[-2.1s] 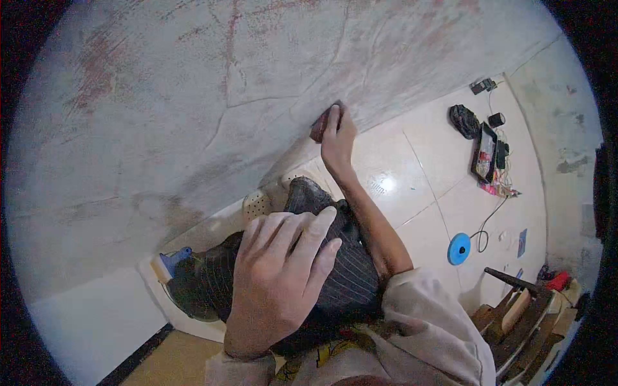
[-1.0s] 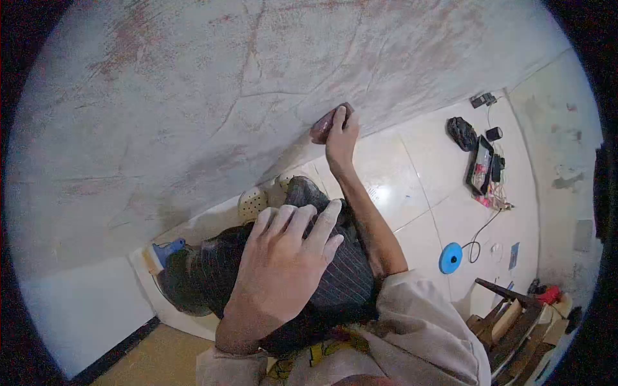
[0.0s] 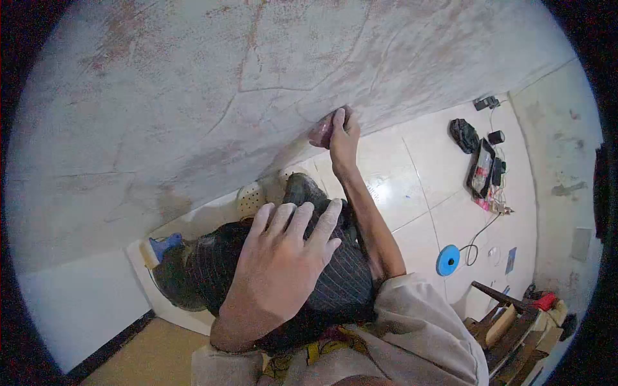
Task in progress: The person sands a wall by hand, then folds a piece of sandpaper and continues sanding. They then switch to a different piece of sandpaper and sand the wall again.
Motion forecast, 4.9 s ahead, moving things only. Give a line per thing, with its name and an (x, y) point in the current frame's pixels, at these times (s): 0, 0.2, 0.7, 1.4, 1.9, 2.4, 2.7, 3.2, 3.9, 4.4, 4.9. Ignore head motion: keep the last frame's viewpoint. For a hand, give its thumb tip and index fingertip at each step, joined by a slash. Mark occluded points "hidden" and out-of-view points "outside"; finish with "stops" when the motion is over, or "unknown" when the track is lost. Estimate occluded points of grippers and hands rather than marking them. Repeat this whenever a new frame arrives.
left hand: (331, 242)/(332, 200) (330, 246)/(330, 204) (329, 243)/(330, 201) (326, 236)/(326, 194) (326, 238)/(325, 198) (313, 237)/(317, 200) (316, 238)/(316, 199) (321, 240)/(320, 199) (316, 238)/(314, 197) (322, 236)/(317, 196) (316, 241)/(315, 199)

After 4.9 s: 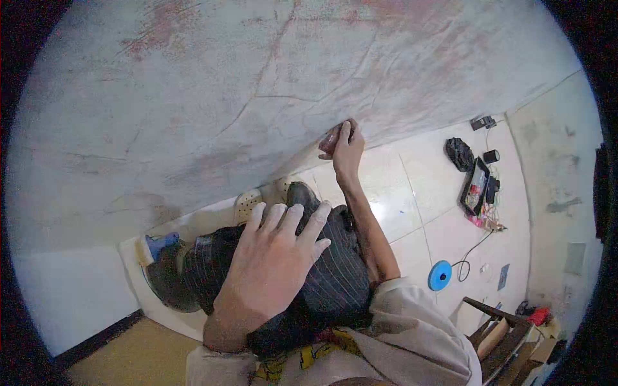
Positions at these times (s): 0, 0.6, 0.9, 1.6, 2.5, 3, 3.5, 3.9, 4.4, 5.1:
left hand: (321, 246)/(321, 205) (324, 237)/(323, 200) (324, 238)/(325, 195) (322, 237)/(322, 196) (326, 241)/(323, 196) (321, 241)/(318, 196) (321, 242)/(319, 198) (320, 238)/(317, 194) stops

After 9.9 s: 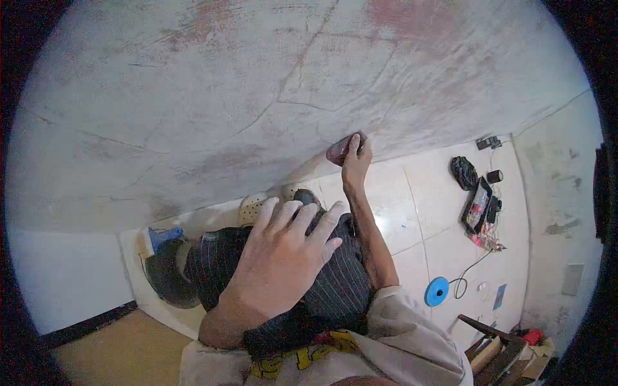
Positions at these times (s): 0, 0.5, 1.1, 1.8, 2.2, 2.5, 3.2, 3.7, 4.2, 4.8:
folded reddish-brown sandpaper: (342, 150) (343, 150) (343, 154) (355, 156) (335, 153) (341, 152) (336, 153) (340, 152) (337, 151) (350, 148)
right hand: (358, 132)/(350, 135) (358, 133)/(350, 135) (358, 136)/(349, 144) (371, 138)/(363, 138) (340, 139)/(337, 142) (350, 136)/(342, 140) (344, 138)/(337, 142) (348, 135)/(342, 140) (340, 135)/(338, 135) (356, 133)/(350, 136)

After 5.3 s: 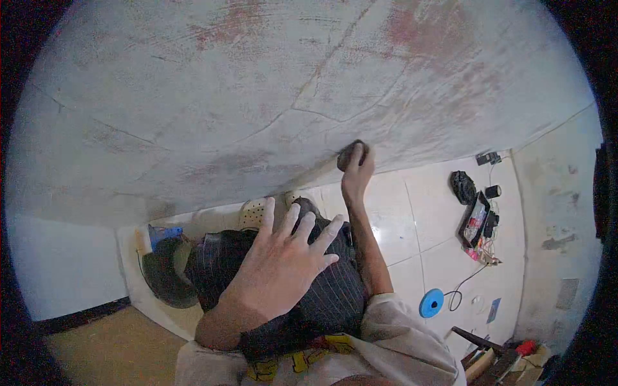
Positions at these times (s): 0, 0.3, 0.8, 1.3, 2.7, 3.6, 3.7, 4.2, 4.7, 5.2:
folded reddish-brown sandpaper: (349, 155) (359, 155) (375, 154) (369, 149) (345, 152) (342, 153) (346, 151) (345, 152) (349, 153) (340, 154)
left hand: (332, 257)/(337, 213) (332, 256)/(337, 211) (333, 253)/(341, 211) (341, 228)/(341, 192) (330, 251)/(334, 207) (333, 249)/(338, 206) (330, 249)/(335, 206) (338, 252)/(343, 211) (338, 252)/(341, 212) (345, 249)/(347, 209)
right hand: (358, 142)/(353, 142) (362, 142)/(357, 142) (391, 143)/(388, 144) (388, 135)/(385, 132) (365, 139)/(357, 140) (363, 138)/(358, 138) (367, 137)/(365, 138) (366, 138)/(361, 138) (370, 139)/(367, 138) (362, 140)/(357, 140)

